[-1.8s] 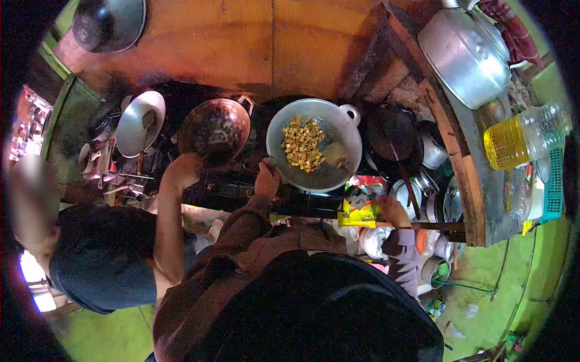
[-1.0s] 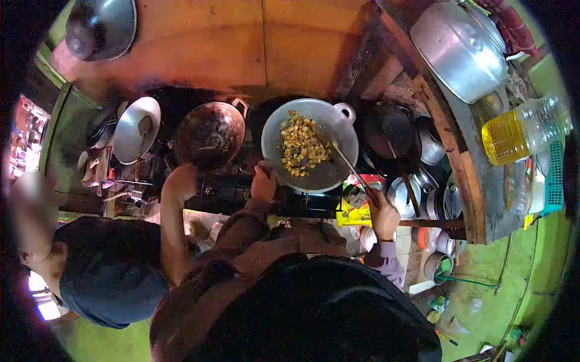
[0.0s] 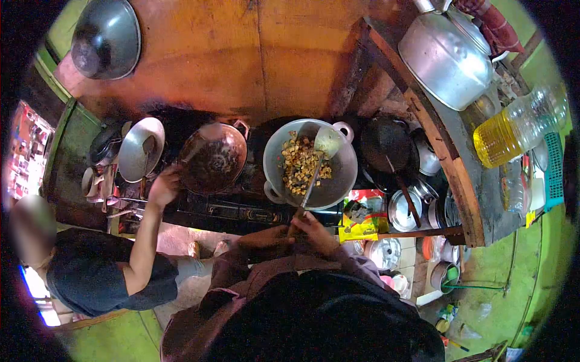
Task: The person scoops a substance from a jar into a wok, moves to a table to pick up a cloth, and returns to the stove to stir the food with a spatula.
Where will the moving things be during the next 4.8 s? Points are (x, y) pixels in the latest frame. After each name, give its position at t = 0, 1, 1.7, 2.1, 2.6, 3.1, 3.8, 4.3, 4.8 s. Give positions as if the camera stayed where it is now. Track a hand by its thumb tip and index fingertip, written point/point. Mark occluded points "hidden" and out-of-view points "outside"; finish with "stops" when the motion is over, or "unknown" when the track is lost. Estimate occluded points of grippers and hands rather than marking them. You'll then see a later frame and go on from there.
metal spatula with wooden handle: (312, 183) (311, 192) (308, 191) (310, 194) (310, 181) (327, 179) (351, 196) (342, 178) (324, 197)
dark brown cloth: (252, 183) (252, 183) (252, 183) (252, 183) (252, 183) (252, 183) (247, 225) (254, 185) (265, 187)
left hand: (291, 242)/(296, 234) (274, 255)/(279, 241) (275, 252)/(277, 245) (273, 254)/(277, 243) (292, 239)/(295, 227) (303, 231)/(307, 228) (232, 206)/(245, 207) (265, 182)/(274, 184) (276, 188)/(269, 186)
right hand: (296, 221)/(294, 220) (350, 188)/(348, 169) (365, 205)/(353, 188) (393, 354)/(363, 357) (311, 241)/(310, 241) (314, 219)/(304, 222) (521, 150)/(523, 138) (528, 114)/(528, 101) (345, 218)/(343, 226)

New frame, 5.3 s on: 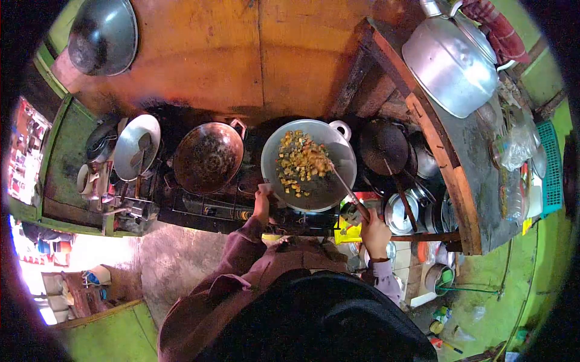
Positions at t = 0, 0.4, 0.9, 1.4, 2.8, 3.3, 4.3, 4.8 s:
metal spatula with wooden handle: (344, 186) (325, 166) (323, 207) (338, 222) (338, 174) (347, 187) (358, 181) (357, 173)
left hand: (266, 189)/(267, 185) (278, 194)/(276, 195) (276, 194)/(270, 192) (276, 197)/(272, 194) (278, 196)/(271, 188) (276, 195)/(267, 189) (274, 194)/(264, 187) (274, 193)/(261, 187)
right hand: (365, 218)/(371, 212) (339, 206)/(344, 199) (356, 238)/(349, 219) (377, 258)/(372, 239) (356, 198)/(355, 187) (373, 210)/(370, 205) (379, 200)/(382, 197) (380, 197)/(384, 190)

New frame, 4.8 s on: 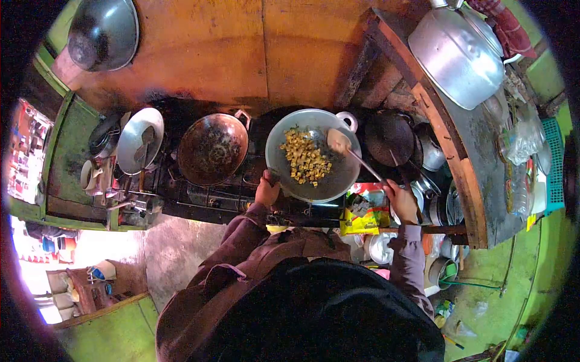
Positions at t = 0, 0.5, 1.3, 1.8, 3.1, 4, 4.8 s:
metal spatula with wooden handle: (363, 164) (339, 174) (317, 182) (353, 208) (362, 178) (353, 191) (363, 161)
right hand: (386, 188)/(390, 181) (359, 196)/(359, 193) (345, 217)/(344, 201) (392, 239)/(391, 223) (386, 193)/(386, 196) (377, 209)/(382, 205) (382, 189)/(389, 184)

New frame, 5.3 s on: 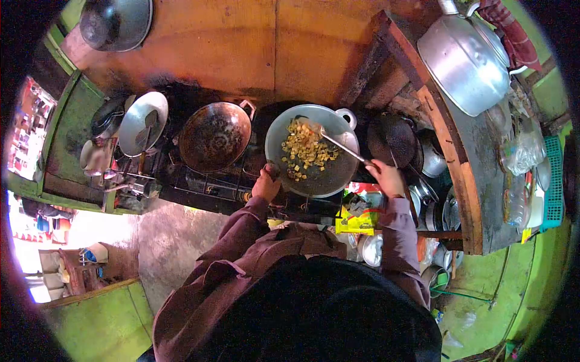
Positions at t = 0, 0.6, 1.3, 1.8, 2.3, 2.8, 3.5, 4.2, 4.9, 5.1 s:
metal spatula with wooden handle: (343, 148) (332, 169) (347, 180) (353, 184) (353, 184) (353, 184) (353, 184) (353, 184) (357, 165) (358, 183)
right hand: (369, 167)/(374, 163) (354, 188)/(353, 186) (371, 206)/(373, 202) (454, 301)/(419, 300) (506, 316)/(449, 355) (484, 296)/(428, 360) (498, 290)/(442, 350) (364, 196)/(370, 187) (372, 193)/(379, 189) (371, 205)/(376, 196)

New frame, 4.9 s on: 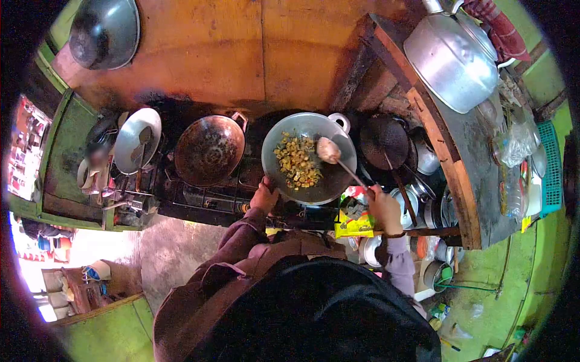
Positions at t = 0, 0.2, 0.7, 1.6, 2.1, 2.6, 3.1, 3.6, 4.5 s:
metal spatula with wooden handle: (351, 173) (353, 189) (334, 172) (335, 161) (307, 182) (345, 214) (346, 195) (352, 179) (353, 175)
right hand: (368, 197)/(375, 192) (369, 208)/(372, 199) (351, 197)/(354, 191) (360, 177)/(361, 169) (324, 211)/(326, 197) (386, 239)/(382, 223) (382, 222)/(383, 208) (377, 202)/(377, 192) (381, 190)/(381, 190)

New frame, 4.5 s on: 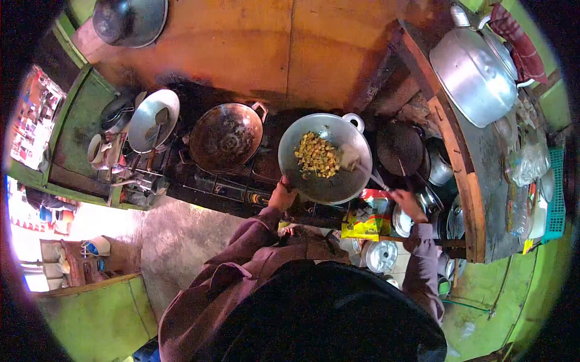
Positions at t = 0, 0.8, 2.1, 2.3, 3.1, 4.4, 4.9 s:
metal spatula with wooden handle: (370, 175) (360, 170) (364, 177) (349, 159) (337, 192) (350, 161) (340, 183)
right hand: (392, 195)/(392, 195) (382, 202)/(386, 195) (383, 202)/(386, 200) (369, 182)/(374, 180) (372, 226)/(372, 213) (372, 186)/(377, 183) (361, 209)/(360, 211)

